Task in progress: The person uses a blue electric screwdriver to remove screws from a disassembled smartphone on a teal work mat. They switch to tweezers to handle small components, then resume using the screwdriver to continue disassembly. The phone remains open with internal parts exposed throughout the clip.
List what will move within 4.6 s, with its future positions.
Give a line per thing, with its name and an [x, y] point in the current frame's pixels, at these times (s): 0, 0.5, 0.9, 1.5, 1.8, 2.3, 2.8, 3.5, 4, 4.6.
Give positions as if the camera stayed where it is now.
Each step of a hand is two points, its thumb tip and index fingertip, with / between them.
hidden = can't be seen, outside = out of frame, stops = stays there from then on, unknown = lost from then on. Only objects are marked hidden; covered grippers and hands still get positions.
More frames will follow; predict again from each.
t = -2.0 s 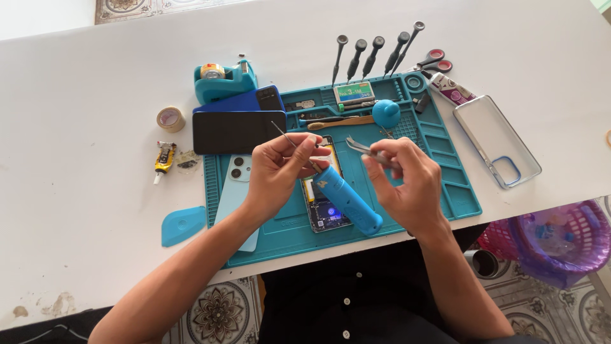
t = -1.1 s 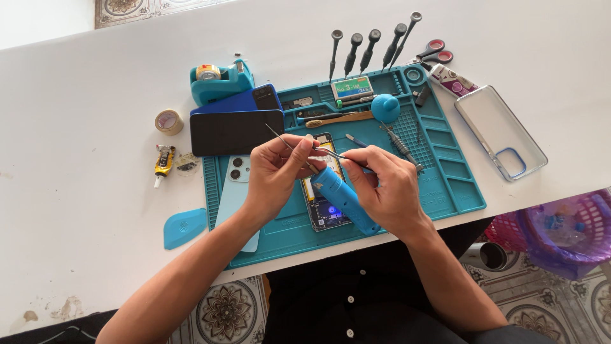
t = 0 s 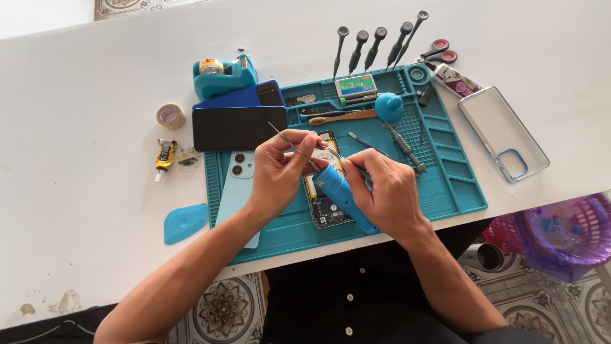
blue electric screwdriver: [344, 197] [346, 198] [349, 200] [331, 194] [328, 208] [387, 208] [437, 202] [434, 195] [447, 185] [405, 181]
metal tweezers: [349, 164] [354, 166] [358, 169] [387, 159] [386, 164] stops
opened smartphone with exposed battery: [323, 185] [323, 185] [323, 185] [323, 185] [323, 185] [323, 185] [323, 185] [325, 180] [335, 188] [307, 145]
tiny dark component: [320, 144] [321, 143] [323, 144] [300, 131] [308, 137] [292, 156] [279, 172] stops
left hand: [311, 140]/[320, 142] [313, 140]/[321, 142] [317, 142]/[325, 144] [290, 127]/[301, 127] [298, 134]/[310, 135] [282, 111]/[292, 115] [298, 157]/[281, 158] [331, 183]/[292, 134] [351, 192]/[351, 166] [322, 146]/[300, 120]
right hand: [345, 164]/[352, 165] [352, 167]/[359, 171] [360, 172]/[368, 177] [382, 161]/[391, 156] [346, 207]/[361, 168] [382, 220]/[384, 186] [424, 210]/[429, 190] [422, 201]/[426, 186] [440, 176]/[430, 169] [419, 157]/[391, 147]

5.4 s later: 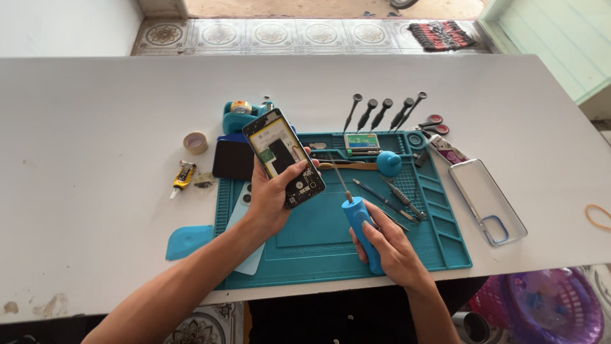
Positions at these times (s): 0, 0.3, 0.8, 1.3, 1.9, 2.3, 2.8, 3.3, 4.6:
blue electric screwdriver: [364, 232] [353, 230] [354, 228] [352, 228] [352, 227] [350, 227] [357, 224] [347, 226] [347, 225]
opened smartphone with exposed battery: [284, 159] [277, 154] [269, 145] [271, 146] [267, 144] [266, 142] [275, 147] stops
left hand: [302, 164]/[287, 143] [299, 166]/[294, 144] [292, 161]/[287, 133] [301, 160]/[294, 132] [297, 156]/[294, 138] [298, 156]/[292, 137] [305, 162]/[304, 147] [296, 158]/[292, 144] [300, 159]/[296, 146]
right hand: [364, 225]/[352, 202] [351, 227]/[342, 220] [351, 224]/[343, 224] [351, 225]/[343, 225] [348, 226]/[342, 224] [345, 227]/[344, 221] [354, 222]/[347, 216] [342, 226]/[340, 221] [341, 224]/[340, 217]

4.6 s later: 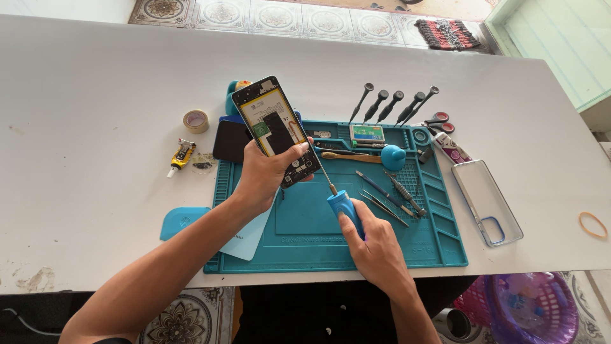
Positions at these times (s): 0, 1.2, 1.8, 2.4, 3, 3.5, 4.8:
blue electric screwdriver: [347, 216] [348, 217] [349, 216] [364, 219] [382, 238] [381, 237] [393, 229]
opened smartphone with exposed battery: [276, 133] [286, 139] [288, 139] [295, 146] [311, 166] [310, 163] [318, 166]
left hand: [305, 145]/[301, 132] [312, 153]/[313, 143] [312, 152]/[313, 146] [316, 159]/[315, 151] [329, 176]/[328, 173] [328, 176]/[328, 171] [335, 188]/[339, 180]
right hand: [341, 214]/[340, 208] [342, 214]/[342, 208] [343, 214]/[343, 206] [360, 222]/[362, 208] [376, 241]/[384, 222] [375, 240]/[386, 221] [388, 229]/[393, 219]

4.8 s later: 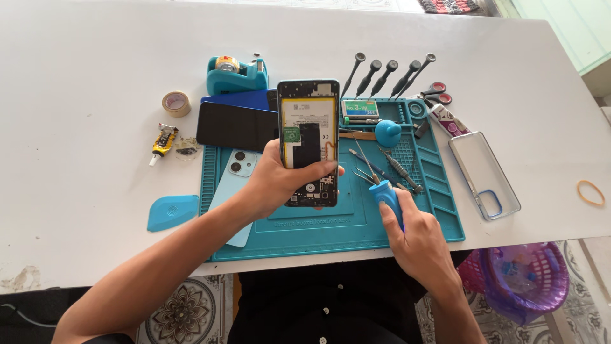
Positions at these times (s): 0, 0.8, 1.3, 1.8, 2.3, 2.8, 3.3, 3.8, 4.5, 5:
blue electric screwdriver: [390, 205] [382, 210] [378, 212] [383, 209] [375, 214] [375, 213] [373, 211] [372, 210] stops
opened smartphone with exposed battery: [309, 143] [299, 127] [294, 132] [291, 130] [279, 129] [279, 130] [284, 132] [290, 135] [292, 139] [279, 132]
left hand: [328, 166]/[332, 158] [320, 151]/[316, 126] [314, 149]/[311, 128] [316, 148]/[318, 131] [311, 145]/[304, 138] [313, 144]/[306, 138] [316, 147]/[311, 141] [316, 149]/[313, 144] [317, 152]/[314, 146] [307, 139]/[304, 135]
right hand: [385, 205]/[389, 195] [377, 212]/[383, 193] [373, 214]/[380, 200] [377, 210]/[383, 199] [369, 216]/[378, 200] [367, 214]/[378, 200] [365, 211]/[377, 200] [365, 210]/[377, 200] [357, 206]/[371, 200] [360, 207]/[372, 199]

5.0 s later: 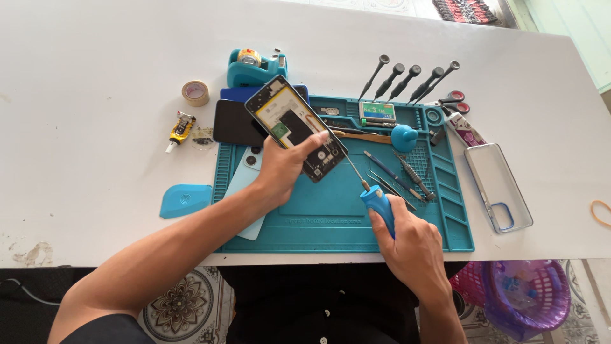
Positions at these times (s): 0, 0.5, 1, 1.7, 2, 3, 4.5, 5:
opened smartphone with exposed battery: [296, 129] [293, 127] [293, 128] [299, 131] [301, 132] [311, 140] [314, 144] [315, 146]
left hand: [324, 138]/[320, 134] [319, 134]/[316, 131] [321, 135]/[316, 132] [326, 141]/[323, 137] [328, 144]/[323, 138] [333, 150]/[332, 144] [325, 136]/[332, 141] [328, 139]/[334, 144]

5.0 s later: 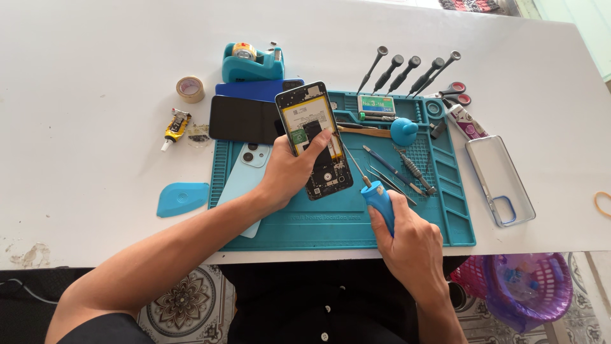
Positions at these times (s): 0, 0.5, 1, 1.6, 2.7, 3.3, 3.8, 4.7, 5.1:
blue electric screwdriver: [381, 207] [378, 210] [393, 198] [384, 175] [369, 169] [378, 171] [390, 176] [383, 180] [382, 183]
opened smartphone with exposed battery: [314, 140] [313, 139] [321, 148] [340, 178] [337, 177] [338, 176] [335, 176] [331, 179] [332, 180]
left hand: [327, 134]/[334, 139] [325, 132]/[332, 136] [334, 148]/[340, 148] [348, 186]/[349, 182] [345, 181]/[340, 183] [346, 182]/[344, 182] [347, 181]/[349, 180] stops
right hand: [372, 206]/[386, 194] [370, 212]/[383, 199] [378, 207]/[390, 189] [362, 179]/[383, 159] [356, 176]/[375, 149] [362, 177]/[380, 155] [369, 181]/[384, 162] [357, 189]/[371, 165] [357, 192]/[370, 168]

